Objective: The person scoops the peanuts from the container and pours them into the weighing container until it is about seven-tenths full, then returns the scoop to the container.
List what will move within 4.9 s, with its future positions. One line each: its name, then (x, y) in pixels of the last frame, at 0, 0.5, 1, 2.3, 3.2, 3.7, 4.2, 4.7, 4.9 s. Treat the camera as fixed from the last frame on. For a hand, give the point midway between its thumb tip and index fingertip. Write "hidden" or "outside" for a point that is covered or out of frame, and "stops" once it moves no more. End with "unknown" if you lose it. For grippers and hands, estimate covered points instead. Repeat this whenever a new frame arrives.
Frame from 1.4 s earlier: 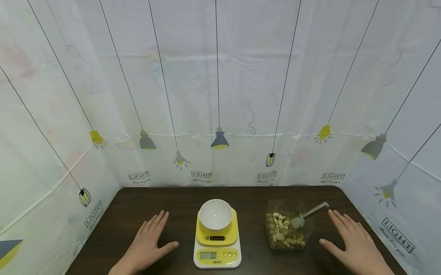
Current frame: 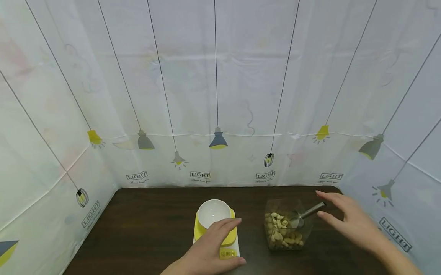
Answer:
metal scoop: (300, 218) (300, 218) (300, 218) (294, 215) (297, 216) (303, 215) (302, 214) (307, 211) (310, 211)
left hand: (248, 235) (269, 221) (275, 211) (282, 211) stops
right hand: (319, 200) (314, 200) (310, 208) (307, 211) (314, 210) (321, 211) (320, 211) (326, 209) (328, 210)

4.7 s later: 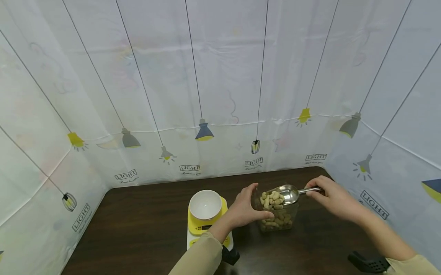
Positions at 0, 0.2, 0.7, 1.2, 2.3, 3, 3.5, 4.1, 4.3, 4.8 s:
metal scoop: (292, 193) (295, 192) (297, 190) (285, 186) (235, 188) (230, 190) (232, 189) (251, 184) (259, 181) (289, 182)
scoopful of peanuts: (272, 198) (273, 198) (276, 193) (265, 188) (219, 194) (210, 203) (205, 210) stops
left hand: (270, 196) (270, 196) (269, 194) (245, 185) (205, 203) (207, 203) (206, 203) (203, 197) (205, 195) (232, 195)
right hand: (309, 190) (312, 190) (315, 189) (303, 184) (254, 184) (248, 186) (250, 183) (270, 180) (279, 179) (307, 179)

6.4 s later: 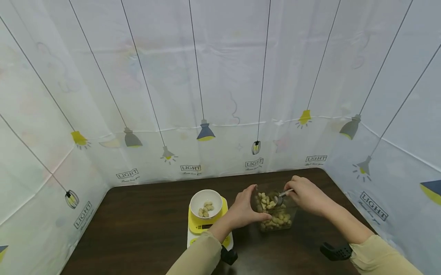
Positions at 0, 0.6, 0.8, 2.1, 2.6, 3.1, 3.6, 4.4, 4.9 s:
metal scoop: (279, 199) (281, 199) (283, 199) (292, 194) (295, 190) (291, 185) (281, 181) (253, 181) (240, 184)
scoopful of peanuts: hidden (270, 202) (271, 202) (275, 196) (277, 192) (273, 185) (262, 183) (236, 183) (223, 187)
left hand: (268, 197) (268, 197) (268, 198) (268, 198) (268, 196) (261, 191) (226, 183) (204, 195) (206, 201)
right hand: (289, 192) (295, 193) (298, 194) (310, 190) (313, 188) (309, 183) (299, 179) (272, 178) (258, 181)

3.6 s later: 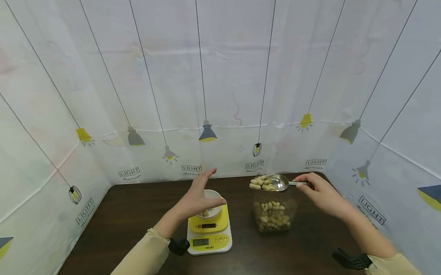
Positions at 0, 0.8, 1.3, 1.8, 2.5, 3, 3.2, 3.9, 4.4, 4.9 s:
metal scoop: (280, 183) (254, 181) (240, 185) (234, 187) (231, 189) (230, 189) (231, 189) (240, 184) (262, 179) (282, 181)
scoopful of peanuts: (262, 183) (236, 183) (223, 186) (218, 190) (217, 194) (214, 199) (211, 201) (207, 206) stops
left hand: (227, 183) (205, 195) (206, 201) (206, 202) (206, 202) (206, 202) (207, 202) (206, 202) (208, 190) (230, 195)
right hand: (298, 181) (272, 179) (258, 182) (252, 184) (248, 185) (247, 184) (248, 184) (258, 180) (279, 176) (299, 178)

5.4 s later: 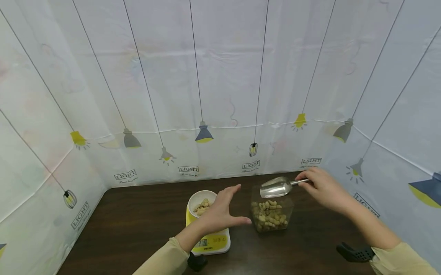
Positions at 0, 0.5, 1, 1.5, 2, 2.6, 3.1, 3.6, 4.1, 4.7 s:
metal scoop: (284, 186) (283, 191) (280, 195) (277, 199) (275, 200) (276, 194) (279, 195) (282, 194) (280, 194) (285, 191)
scoopful of peanuts: hidden hidden hidden hidden (261, 202) (261, 197) (263, 199) (264, 197) (262, 196) (265, 193)
left hand: (250, 200) (260, 199) (263, 197) stops
right hand: (301, 181) (297, 184) (293, 186) (287, 191) (286, 193) (293, 190) (298, 191) (300, 191) (298, 191) (303, 190)

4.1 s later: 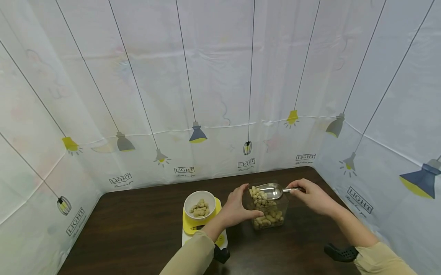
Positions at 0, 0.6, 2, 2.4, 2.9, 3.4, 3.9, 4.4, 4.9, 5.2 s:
metal scoop: (275, 191) (279, 188) (257, 179) (243, 182) (232, 185) (225, 188) (221, 189) (231, 183) (262, 173) (277, 177)
scoopful of peanuts: (258, 194) (260, 191) (240, 181) (225, 186) (216, 190) (210, 194) (200, 205) stops
left hand: (259, 195) (259, 196) (218, 185) (202, 193) (202, 201) (201, 203) (201, 203) (201, 203) (204, 195) (220, 194)
right hand: (293, 187) (297, 186) (276, 177) (260, 178) (249, 180) (242, 183) (238, 182) (248, 177) (280, 169) (293, 171)

